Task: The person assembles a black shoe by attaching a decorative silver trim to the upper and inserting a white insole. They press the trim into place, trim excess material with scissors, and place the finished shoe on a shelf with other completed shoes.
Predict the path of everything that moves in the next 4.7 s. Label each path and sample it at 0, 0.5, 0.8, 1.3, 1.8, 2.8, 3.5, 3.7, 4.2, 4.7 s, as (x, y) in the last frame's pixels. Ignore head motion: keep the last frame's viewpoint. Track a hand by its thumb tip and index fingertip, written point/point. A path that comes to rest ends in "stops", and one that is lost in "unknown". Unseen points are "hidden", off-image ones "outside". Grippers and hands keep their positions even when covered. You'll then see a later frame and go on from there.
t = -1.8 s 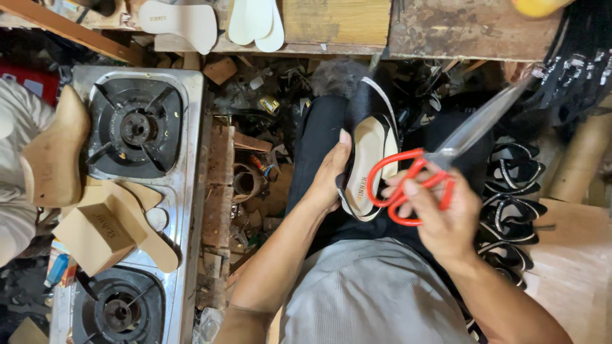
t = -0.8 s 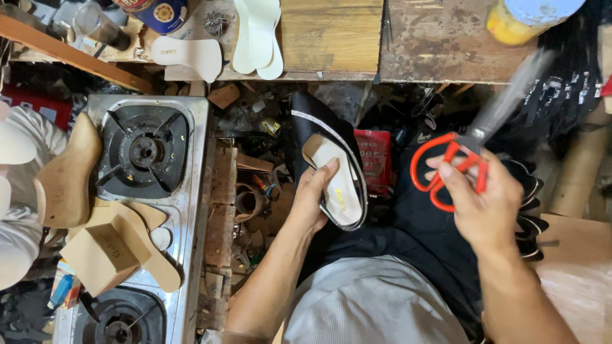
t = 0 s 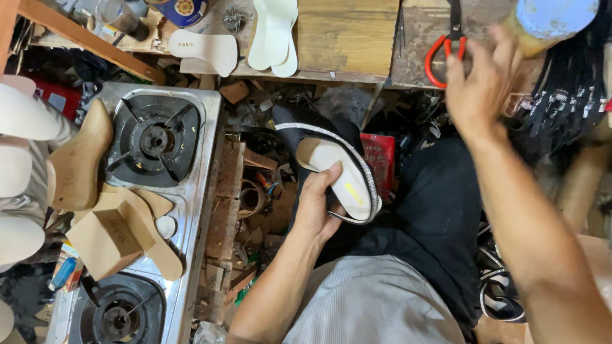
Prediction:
black silver-trimmed shoe with cream insole: (327, 164) (330, 160) (336, 161) (325, 169) (323, 162) (382, 220) (369, 234) (372, 233) (370, 181) (380, 190)
left hand: (336, 166)/(350, 159) (343, 163)/(353, 161) (350, 169)/(356, 161) (341, 175)/(345, 164) (351, 187)/(347, 154) (368, 202)/(382, 163) (373, 173)/(364, 182) (364, 182)/(375, 172) (328, 131)/(342, 116) (332, 131)/(345, 133)
right hand: (450, 60)/(465, 47) (393, 189)/(372, 173) (382, 192)/(367, 178) (385, 187)/(372, 178) (412, 163)/(389, 159) (416, 158)/(387, 158) (393, 186)/(378, 177) (414, 185)/(390, 163) (419, 210)/(389, 195) (440, 202)/(411, 196)

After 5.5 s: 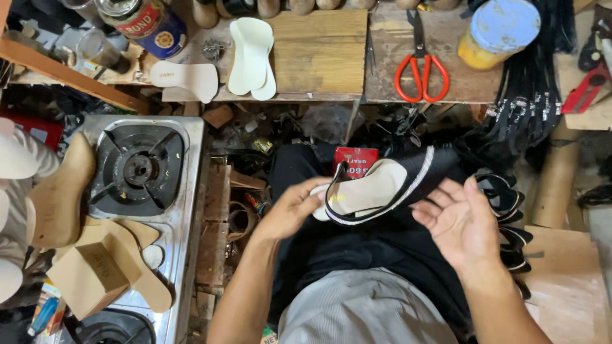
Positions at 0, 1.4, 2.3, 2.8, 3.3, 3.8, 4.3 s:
black silver-trimmed shoe with cream insole: (382, 187) (356, 173) (369, 188) (362, 184) (353, 166) (346, 187) (332, 180)
left hand: (327, 196)/(337, 184) (353, 174)/(349, 168) (362, 188)/(352, 177) (356, 181)/(348, 174) (324, 168)/(332, 143) (279, 152)/(338, 138) (264, 149)/(312, 123)
right hand: (467, 181)/(434, 180) (384, 218)/(378, 197) (383, 200)/(379, 197) (380, 209)/(378, 204) (390, 215)/(378, 198) (376, 201)/(369, 207) (379, 225)/(366, 200)

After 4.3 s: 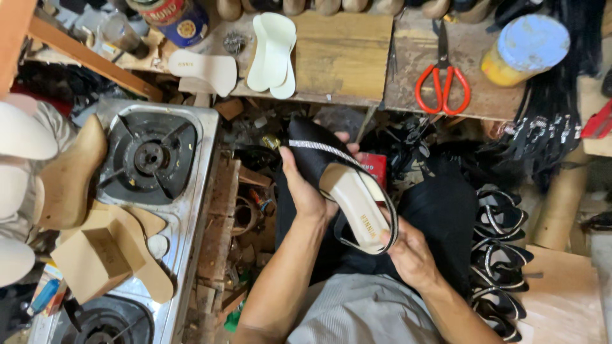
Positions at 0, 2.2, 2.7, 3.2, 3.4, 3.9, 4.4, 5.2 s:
black silver-trimmed shoe with grey footbed: hidden hidden hidden hidden (527, 134) (430, 219) (396, 198) (378, 195)
left hand: (278, 148)/(328, 126) (309, 169)/(314, 162) (321, 164)/(326, 157) (334, 171)/(335, 157) (369, 182)/(393, 151) (348, 176)/(371, 190) (331, 188)/(337, 175) (258, 155)/(257, 169)
right hand: (385, 234)/(374, 207) outside unknown

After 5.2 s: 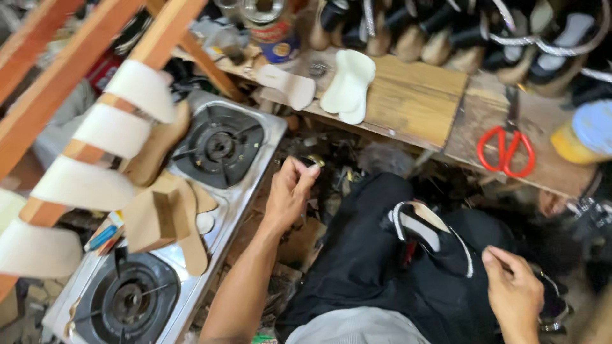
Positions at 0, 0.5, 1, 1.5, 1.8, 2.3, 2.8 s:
white insole: (141, 89) (141, 89) (251, 103) (402, 292) (374, 243) (369, 188) (383, 179)
white insole: (112, 131) (112, 131) (183, 146) (243, 175) stops
left hand: (309, 169)/(304, 182) (228, 123)/(191, 98) (264, 131)/(253, 104) (381, 269)/(381, 267) (333, 221)/(334, 223) (364, 173)/(364, 182) (361, 155)/(363, 159)
right hand: (487, 254)/(492, 250) (485, 246)/(489, 240) (486, 248)/(489, 242) (418, 288)/(409, 245) (424, 258)/(414, 237) (403, 202)/(389, 160) (415, 196)/(408, 175)

